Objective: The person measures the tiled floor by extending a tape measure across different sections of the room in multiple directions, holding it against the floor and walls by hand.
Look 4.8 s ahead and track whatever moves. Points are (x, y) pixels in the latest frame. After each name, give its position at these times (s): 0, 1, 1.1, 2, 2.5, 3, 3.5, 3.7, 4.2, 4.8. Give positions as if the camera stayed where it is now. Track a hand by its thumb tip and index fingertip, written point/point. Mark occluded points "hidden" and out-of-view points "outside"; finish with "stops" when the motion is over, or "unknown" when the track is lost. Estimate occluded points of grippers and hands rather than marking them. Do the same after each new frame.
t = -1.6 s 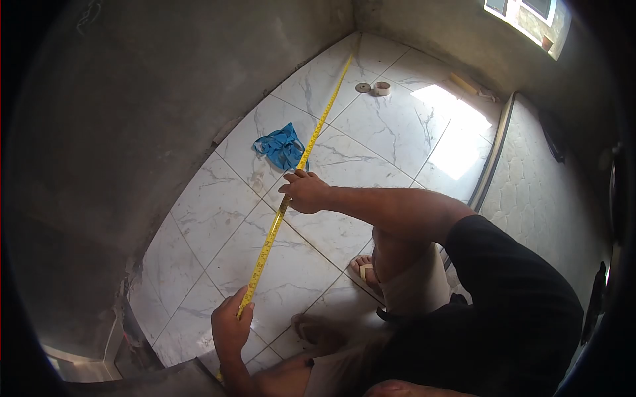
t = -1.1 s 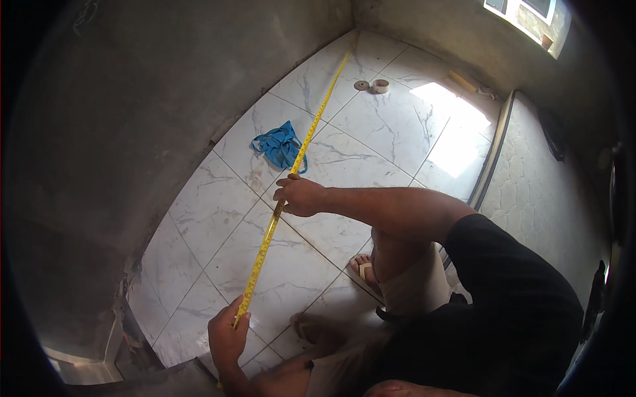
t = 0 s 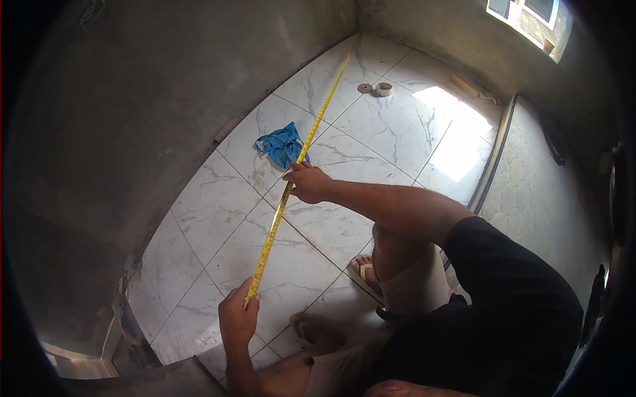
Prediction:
yellow measuring tape: (286, 196) (283, 210) (279, 215) (274, 272) (293, 256) (295, 243) (313, 235) (310, 234) (344, 211) (350, 205)
left hand: (258, 297)/(250, 281) (239, 306)/(232, 289) (237, 305)/(229, 289) (274, 287)/(265, 276) (249, 299)/(243, 289) (235, 310)/(230, 304) (234, 303)/(233, 298) (230, 304)/(229, 301) (219, 316)/(217, 311) (216, 319)/(215, 314)
right hand: (292, 194)/(286, 180) (292, 212)/(289, 201) (291, 215)/(290, 203) (287, 278)/(283, 264) (301, 248)/(316, 242) (305, 236)/(317, 223) (324, 231)/(341, 220) (324, 228)/(336, 213) (364, 205)/(367, 189) (368, 191)/(352, 178)

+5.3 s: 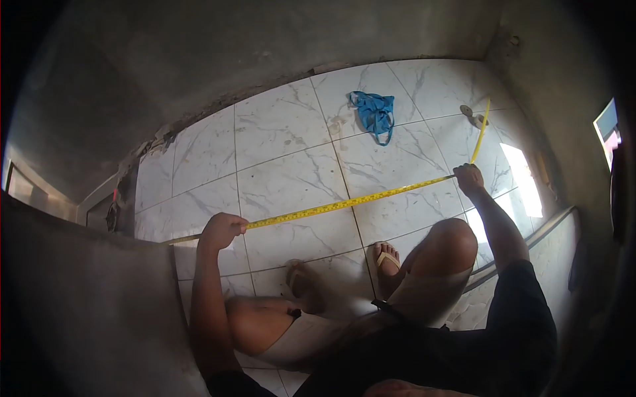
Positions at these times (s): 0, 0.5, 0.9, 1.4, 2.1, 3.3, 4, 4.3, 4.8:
yellow measuring tape: (437, 181) (425, 200) (428, 207) (426, 219) (405, 220) (385, 229) (380, 229) (378, 230) (384, 238)
left hand: (244, 230)/(245, 225) (247, 234)/(251, 229) (253, 233)/(256, 227) (258, 228)/(255, 219) (267, 224)/(262, 214) unknown
right hand: (459, 174)/(458, 175) (453, 189)/(450, 182) (448, 203)/(444, 192) (438, 219)/(435, 203) (425, 217)/(414, 204) (399, 230)/(394, 224) (391, 231)/(385, 223) (387, 234)/(381, 227) (398, 234)/(394, 228)

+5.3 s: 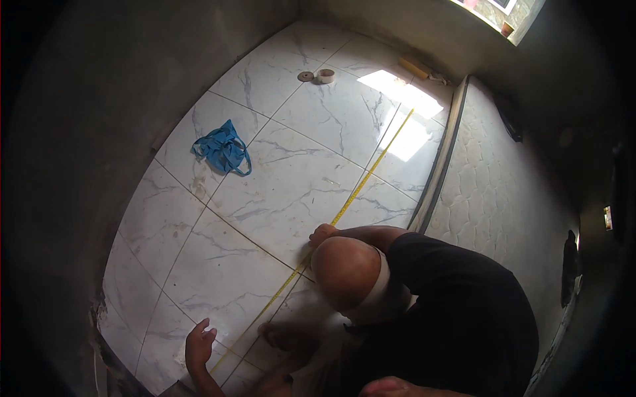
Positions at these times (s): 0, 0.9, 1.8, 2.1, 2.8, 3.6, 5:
left hand: (215, 332)/(206, 321) (215, 333)/(207, 322) (216, 334)/(207, 322) (216, 333)/(207, 321) (217, 333)/(207, 321) (216, 332)/(207, 321) (252, 333)/(248, 335)

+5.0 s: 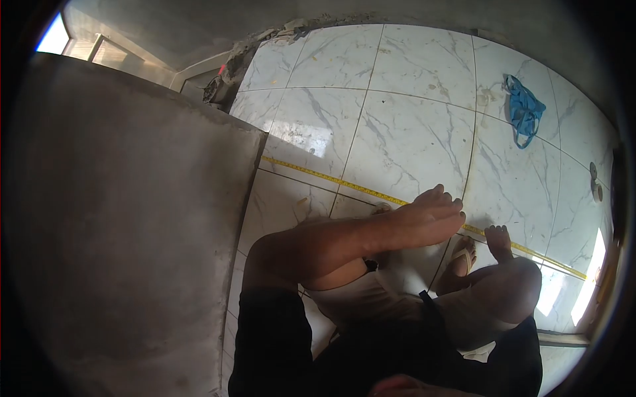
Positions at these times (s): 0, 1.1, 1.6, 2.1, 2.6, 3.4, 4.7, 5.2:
left hand: (448, 225)/(451, 224) (444, 225)/(455, 217) (444, 223)/(447, 219) (445, 223)/(445, 222) (443, 221)/(445, 222) (455, 242)/(467, 218) (449, 240)/(465, 218) (449, 238)/(466, 216)

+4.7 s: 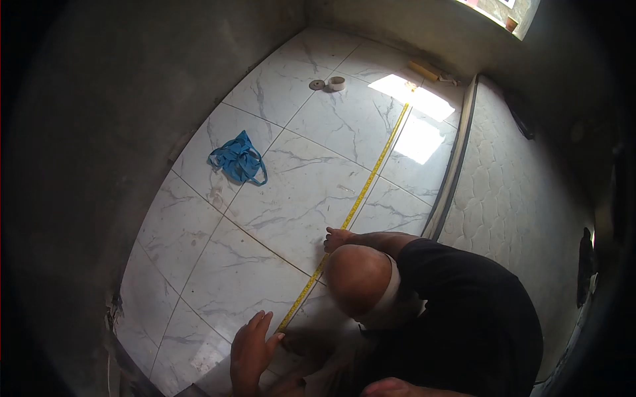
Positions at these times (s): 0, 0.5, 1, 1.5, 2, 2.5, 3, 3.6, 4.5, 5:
yellow measuring tape: (327, 256) (327, 257) (328, 256) (328, 255) (327, 256) (315, 250) (293, 260) (251, 283) (212, 253) (208, 299)
left hand: (281, 337)/(269, 315) (278, 337)/(267, 315) (269, 338)/(256, 316) unknown
right hand: (334, 248)/(333, 247) (334, 248)/(333, 247) (334, 249)/(331, 246) (333, 249)/(331, 247) (331, 249)/(330, 248) (324, 237)/(323, 237) (306, 244)/(304, 248) (253, 276)/(254, 276) (191, 254)/(185, 241) (205, 287)/(222, 278)

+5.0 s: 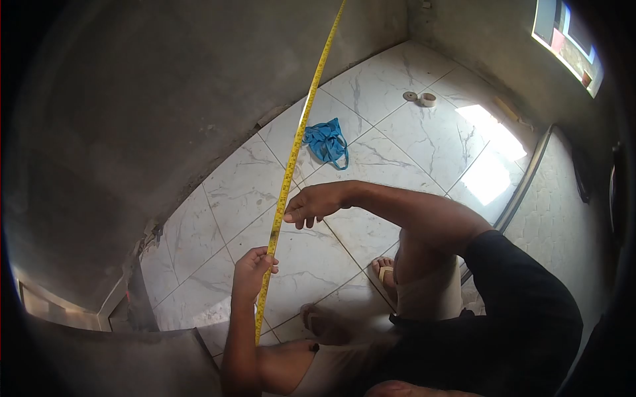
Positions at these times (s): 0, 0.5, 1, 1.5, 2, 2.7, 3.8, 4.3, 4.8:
yellow measuring tape: (274, 236) (283, 211) (321, 170) (349, 166) (325, 179) (331, 174) (337, 168) (333, 171) (347, 169)
left hand: (270, 256)/(271, 251) (268, 261)/(267, 250) (275, 270)/(273, 257) (282, 278)/(282, 261) (282, 269)/(280, 251) (280, 271)/(277, 251) (279, 282)/(272, 261) stops
right hand: (283, 219)/(295, 223) (284, 204)/(283, 209) (324, 146)/(323, 153) (352, 137)/(354, 144) (328, 167)/(327, 168) (333, 159)/(333, 162) (337, 155)/(338, 156) (334, 157)/(336, 158) (355, 150)/(355, 148)

